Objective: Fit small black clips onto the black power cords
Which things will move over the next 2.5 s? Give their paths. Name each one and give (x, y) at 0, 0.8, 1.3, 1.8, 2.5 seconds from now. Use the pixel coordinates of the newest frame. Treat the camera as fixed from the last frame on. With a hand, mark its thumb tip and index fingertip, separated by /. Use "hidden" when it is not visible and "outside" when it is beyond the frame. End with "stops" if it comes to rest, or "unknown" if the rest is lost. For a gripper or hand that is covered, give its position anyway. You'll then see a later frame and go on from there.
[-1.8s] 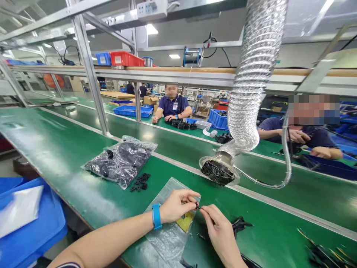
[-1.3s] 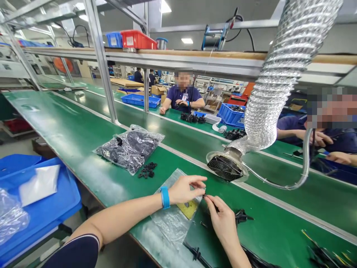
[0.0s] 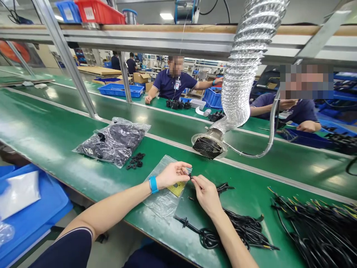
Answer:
coiled black power cord: (220, 190) (221, 188) (220, 188) (213, 199) (216, 203)
coiled black power cord: (244, 225) (244, 225) (244, 225) (244, 225) (226, 221)
small black clip: (190, 176) (190, 178) (193, 177) (194, 189) (194, 190)
left hand: (192, 181)/(192, 169) (189, 180)/(193, 166) (190, 178)/(195, 166) (192, 184)/(199, 179) (192, 184)/(196, 183)
right hand: (193, 179)/(189, 183) (193, 180)/(189, 181) (194, 178)/(191, 178) (208, 215)/(212, 194) (218, 247)/(220, 198)

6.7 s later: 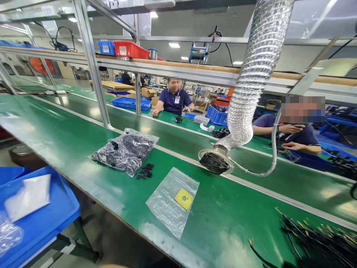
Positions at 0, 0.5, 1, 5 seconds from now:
bundle of black power cords: hidden (225, 243) (225, 244) (200, 217)

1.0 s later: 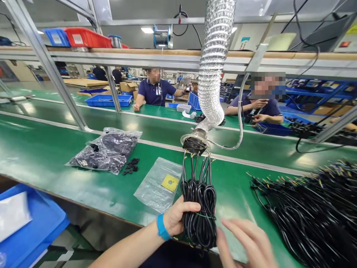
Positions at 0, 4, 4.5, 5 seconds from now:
bundle of black power cords: (199, 208) (177, 192) (181, 194) (219, 189)
left hand: (201, 207)/(207, 199) (173, 184)/(188, 179) (171, 181)/(191, 178) (216, 175)/(214, 173)

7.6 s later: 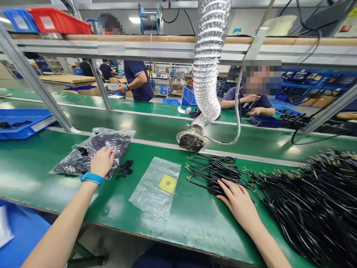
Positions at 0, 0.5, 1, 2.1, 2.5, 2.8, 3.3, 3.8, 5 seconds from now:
coiled black power cord: hidden (214, 195) (207, 198) (210, 195) (215, 195) (214, 194) (216, 194) (215, 194) (210, 197)
small black clip: hidden (164, 157) (166, 160) (175, 170) (176, 172) (176, 171) (179, 177) (181, 179) (182, 184)
left hand: (116, 151)/(117, 149) (166, 153)/(167, 155) (168, 159)/(169, 159) (177, 169)/(180, 169) (178, 173)/(178, 170) (178, 172)/(178, 170) (180, 179)/(181, 177) (182, 180)/(184, 180) (185, 185)/(185, 184)
right hand: (219, 193)/(216, 180) (193, 183)/(193, 187) (176, 182)/(174, 185) (183, 173)/(180, 179) (186, 175)/(181, 177) (185, 175)/(182, 177) (185, 177)/(181, 180) (184, 177)/(179, 185) (182, 179)/(184, 191)

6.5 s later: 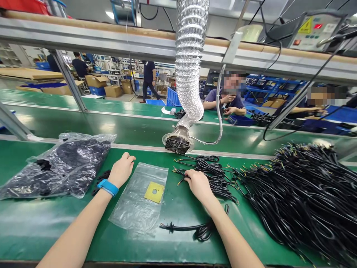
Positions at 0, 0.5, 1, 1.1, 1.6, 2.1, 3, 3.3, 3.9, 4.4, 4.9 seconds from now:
coiled black power cord: (215, 190) (207, 191) (204, 195) (204, 194) (208, 195) (208, 195) (209, 195) (209, 196) (208, 195) (213, 199) (214, 214)
small black clip: hidden (135, 162) (145, 168) (148, 169) (161, 176) (161, 176) (171, 188) (170, 187) (172, 188) (168, 185) (168, 215)
left hand: (133, 161)/(135, 160) (138, 163)/(141, 161) (142, 163)/(146, 159) (145, 164)/(147, 159) (162, 176)/(164, 173) (162, 176)/(163, 172) (171, 189)/(170, 186) (171, 187)/(170, 184) (173, 188)/(175, 187) (169, 187)/(171, 174) (173, 221)/(174, 217)
right hand: (186, 176)/(185, 177) (173, 182)/(170, 183) (165, 190)/(165, 195) (166, 189)/(166, 193) (174, 179)/(172, 184) (173, 179)/(171, 186) (174, 182)/(172, 190) (172, 183)/(171, 192) (171, 185)/(174, 197) (179, 182)/(179, 185) (187, 207)/(193, 212)

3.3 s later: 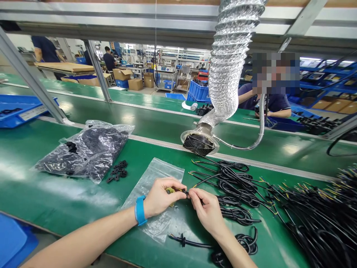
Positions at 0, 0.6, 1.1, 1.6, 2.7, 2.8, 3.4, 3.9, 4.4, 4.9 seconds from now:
coiled black power cord: (234, 214) (234, 213) (240, 219) (239, 238) (236, 225) stops
small black clip: (186, 193) (188, 194) (184, 190) (181, 224) (180, 220) stops
coiled black power cord: (230, 202) (230, 202) (230, 202) (230, 202) (222, 214) (222, 213) stops
left hand: (187, 194)/(187, 190) (190, 195)/(192, 194) (185, 192)/(189, 178) (186, 233)/(187, 229) (134, 155)/(133, 157) (133, 154)/(134, 157) (148, 155)/(147, 156) (176, 179)/(177, 171) (172, 177)/(182, 173) (173, 178)/(183, 174)
right hand: (190, 189)/(187, 199) (188, 191)/(189, 205) (197, 189)/(196, 192) (204, 221)/(211, 228) (181, 191)/(178, 198) (180, 190)/(177, 194) (183, 184)/(181, 191) (184, 184)/(183, 195) (182, 185)/(182, 196) (185, 182)/(183, 193)

